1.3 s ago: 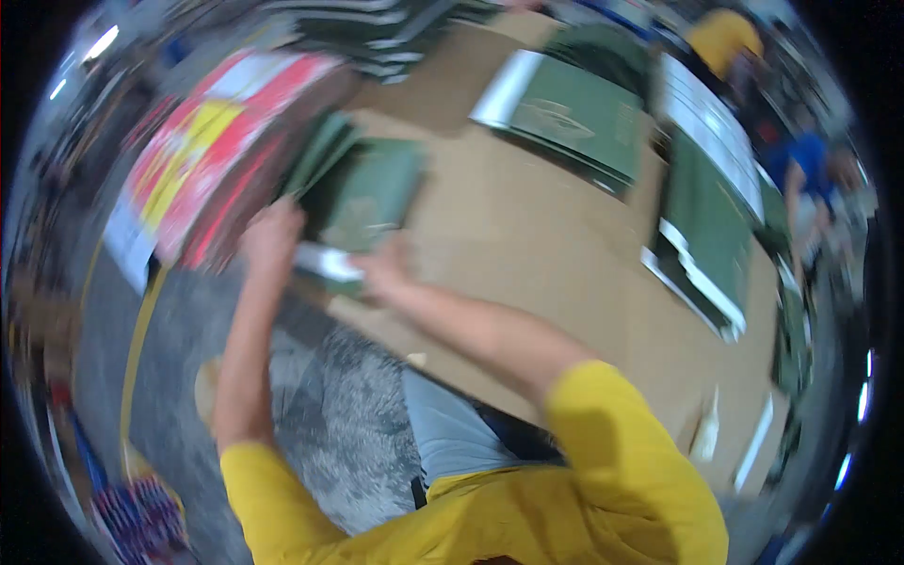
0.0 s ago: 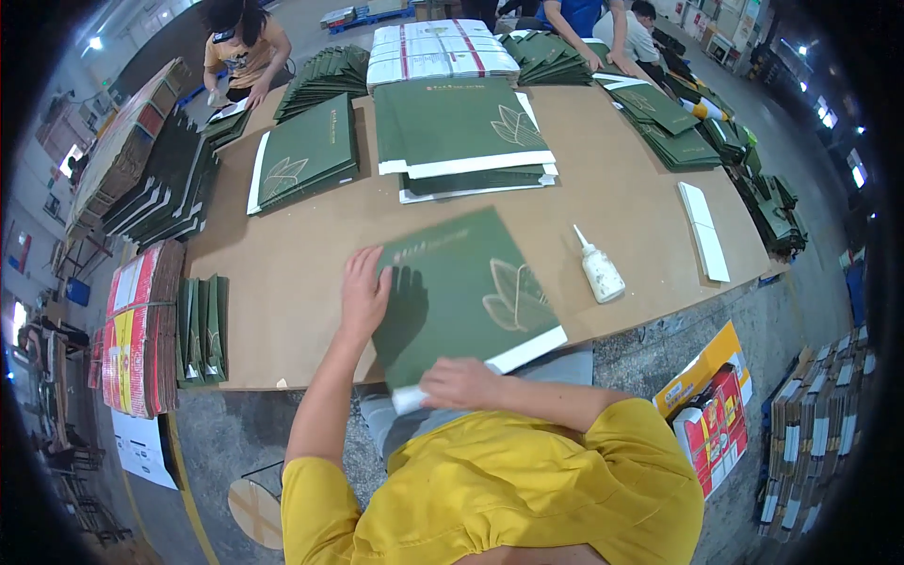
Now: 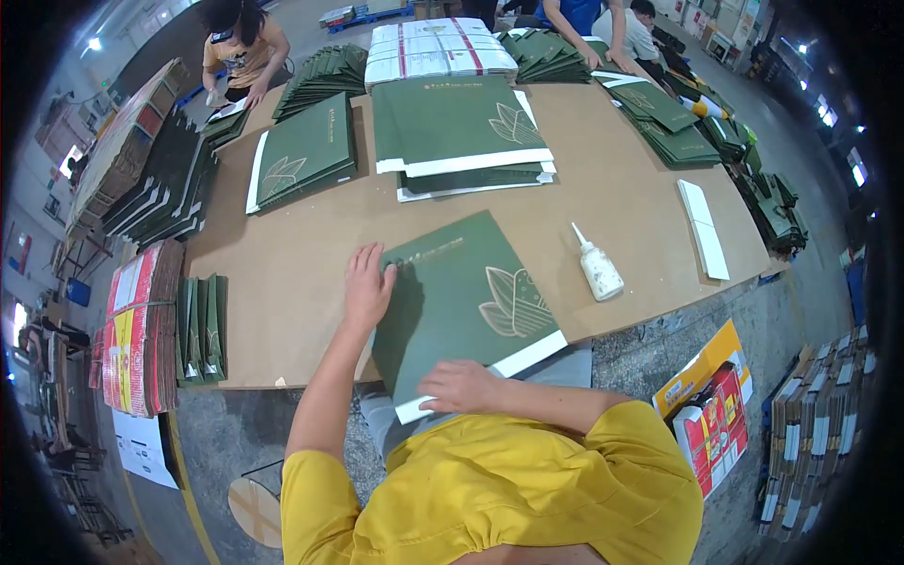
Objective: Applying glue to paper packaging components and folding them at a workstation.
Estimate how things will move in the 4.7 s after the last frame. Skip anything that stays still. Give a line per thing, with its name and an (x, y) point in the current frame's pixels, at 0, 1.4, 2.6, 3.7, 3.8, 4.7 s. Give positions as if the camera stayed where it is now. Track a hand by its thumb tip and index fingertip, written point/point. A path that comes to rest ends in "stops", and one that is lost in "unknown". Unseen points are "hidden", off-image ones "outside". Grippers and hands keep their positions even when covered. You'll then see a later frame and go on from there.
green paper bag with gold leaf print: (460, 308) (493, 290) (455, 297) (457, 299) (454, 297) (453, 292)
left hand: (387, 270)/(376, 249) (353, 206)/(364, 206) (366, 273)/(365, 275) (395, 259)/(392, 240) (394, 259)/(390, 239) (411, 352)/(402, 320)
right hand: (429, 393)/(427, 379) (528, 285)/(538, 220) (488, 249)/(511, 241) (474, 314)/(491, 269) (476, 315)/(497, 269) (506, 304)/(505, 272)

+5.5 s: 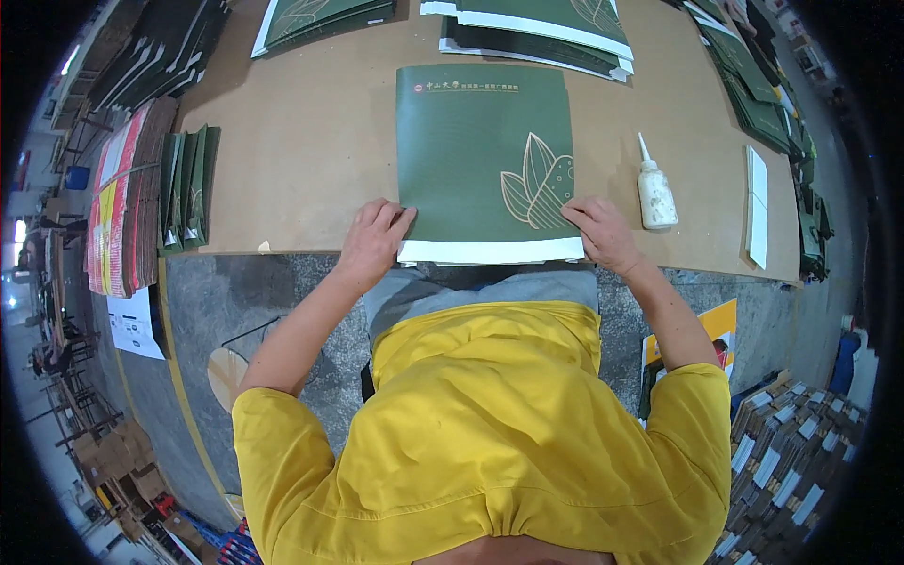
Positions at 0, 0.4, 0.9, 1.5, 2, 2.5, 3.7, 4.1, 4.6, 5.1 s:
green paper bag with gold leaf print: (486, 161) (484, 163) (483, 143) (482, 142) (485, 140) (486, 149) stops
left hand: (393, 237)/(410, 210) (389, 232)/(401, 209) (389, 209)/(393, 210) (390, 211)/(393, 200) (392, 205)/(397, 199) (415, 199)/(416, 193) (502, 221)/(512, 195) (558, 213)/(550, 208) (570, 218)/(565, 211) (558, 217)/(566, 193)
right hand: (580, 226)/(566, 210) (584, 219)/(568, 210) (576, 195)/(564, 193) (478, 142)/(467, 140) (421, 205)/(418, 201) (447, 236)/(435, 226) (583, 201)/(571, 210) (583, 196)/(567, 210) (586, 208)/(593, 204) (585, 189)/(586, 192)

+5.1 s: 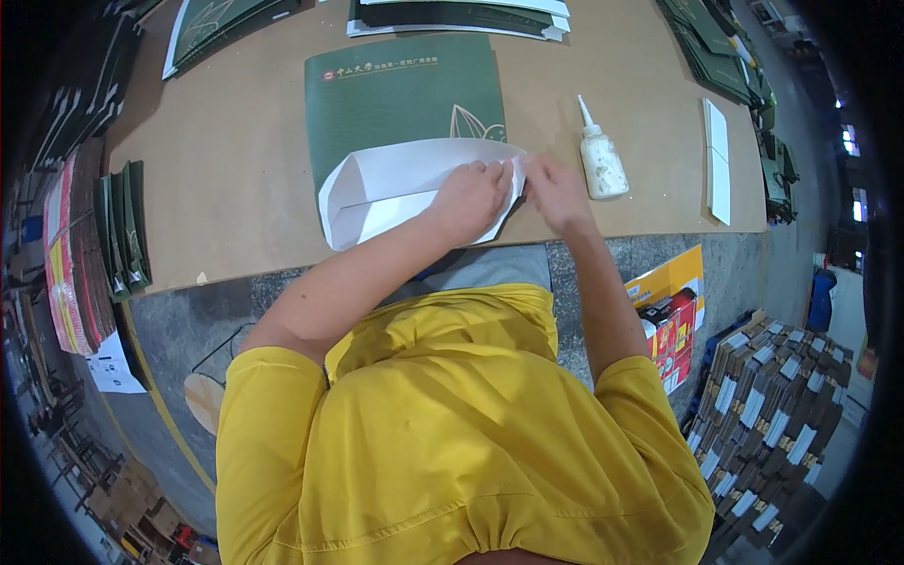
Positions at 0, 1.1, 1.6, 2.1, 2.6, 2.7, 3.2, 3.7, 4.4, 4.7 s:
green paper bag with gold leaf print: (410, 136) (413, 145) (411, 144) (412, 145) (416, 158) (417, 157) (417, 145) (416, 145) (419, 137) (420, 132)
white plastic glue bottle: (600, 158) (600, 158) (600, 158) (600, 158) (600, 158) (600, 158) (600, 158) (600, 158) (616, 152) (524, 157)
left hand: (498, 196)/(505, 170) (376, 192)/(355, 156) (341, 190)/(340, 171) (361, 214)/(365, 190) (354, 259)/(356, 221) (356, 258)/(358, 221) (370, 212)/(368, 193) unknown
right hand: (525, 164)/(527, 165) (474, 169)/(473, 129) (501, 159)/(490, 144) (493, 174)/(482, 168) (504, 243)/(494, 205) (505, 238)/(493, 204) (489, 197)/(494, 174) (439, 199)/(451, 143) (634, 174)/(639, 161) (552, 169)/(566, 132)

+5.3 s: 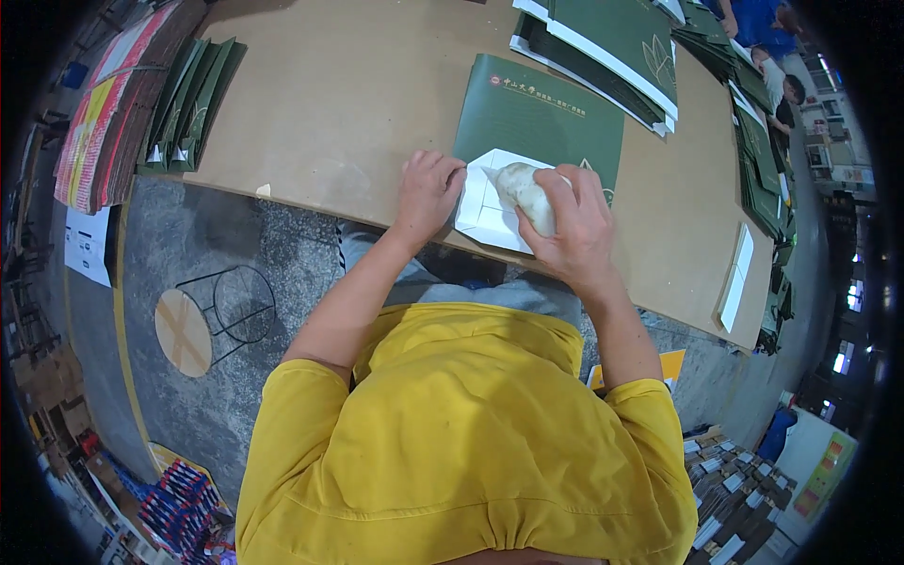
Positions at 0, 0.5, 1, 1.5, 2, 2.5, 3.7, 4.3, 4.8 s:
green paper bag with gold leaf print: (537, 153) (540, 157) (531, 161) (536, 163) (538, 162) (538, 162) (530, 172) stops
white plastic glue bottle: (527, 194) (583, 201) (642, 248) (644, 254) (516, 231) (532, 258) (641, 290) (616, 293) (661, 253)
left hand: (462, 173)/(458, 167) (461, 173)/(459, 169) (450, 168)/(448, 162) (437, 213)/(450, 193) (445, 221)/(456, 192) (444, 221)/(456, 193) (431, 216)/(443, 189) (432, 213)/(443, 188) (432, 181)/(448, 149)
right hand: (529, 211)/(536, 177) (574, 222)/(605, 192) (637, 257)/(666, 241) (648, 266)/(680, 243) (514, 241)/(532, 202) (532, 264)/(547, 235) (639, 297)/(666, 278) (615, 297)/(642, 276) (670, 268)/(673, 265)

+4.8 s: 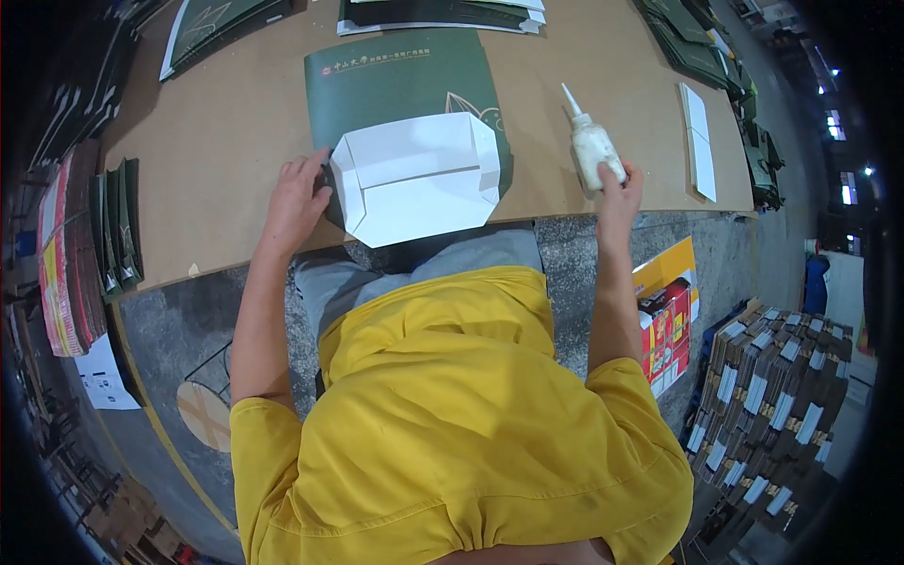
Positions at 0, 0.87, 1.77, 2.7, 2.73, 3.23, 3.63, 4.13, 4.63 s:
green paper bag with gold leaf print: (410, 133) (406, 143) (405, 130) (235, 162) (218, 169) (133, 215) stops
green paper bag with gold leaf print: outside outside outside outside outside outside outside (381, 171) (379, 175)
left hand: (323, 192)/(324, 157) (333, 242)/(343, 205) (374, 206)/(357, 195) (146, 240)/(125, 236) (145, 241)/(126, 237) (135, 246)/(110, 240) (164, 242)/(140, 233) (305, 112)/(292, 95) (301, 108)/(299, 110)
right hand: (608, 159)/(614, 154) (500, 203)/(487, 172) (478, 191)/(492, 174) (310, 172)/(326, 126) (287, 178)/(301, 130) (158, 216)/(170, 181) (420, 28)/outside (393, 285)/(378, 244) (415, 219)/(416, 170)

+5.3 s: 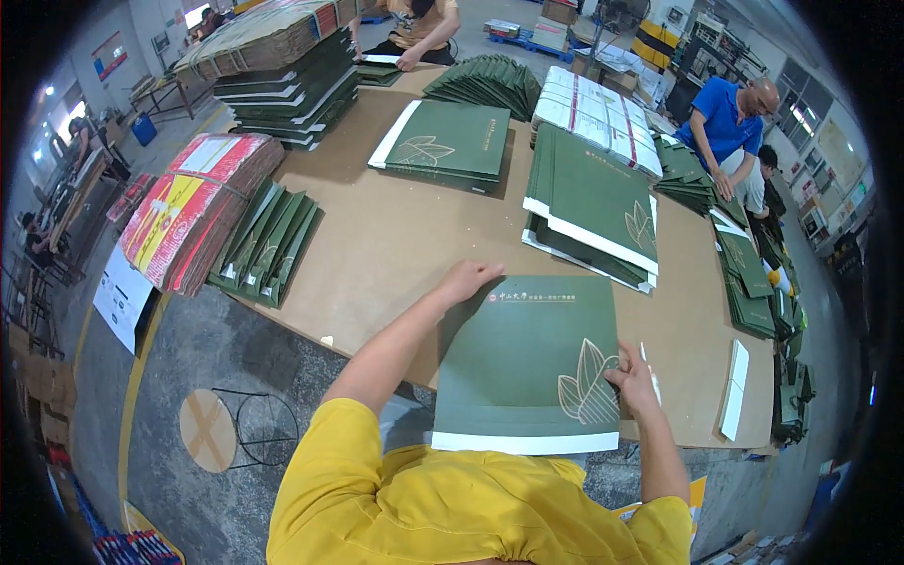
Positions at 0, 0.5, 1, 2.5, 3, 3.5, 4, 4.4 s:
green paper bag with gold leaf print: (528, 362) (523, 359) (539, 335) (487, 332) (482, 352) (490, 349) (517, 342) (509, 348)
left hand: (495, 261)/(484, 273) (487, 247)/(486, 249) (481, 241)/(477, 246) (423, 279)/(407, 259) (439, 321)/(427, 291) (435, 312)/(422, 286) (466, 274)/(457, 280) (462, 288)/(467, 263)
right hand: (604, 373)/(613, 342) (610, 354)/(615, 338) (602, 385)/(623, 346) (465, 433)/(457, 393) (510, 315)/(548, 270) (527, 315)/(565, 290) (581, 289)/(588, 296) (560, 294)/(573, 284)

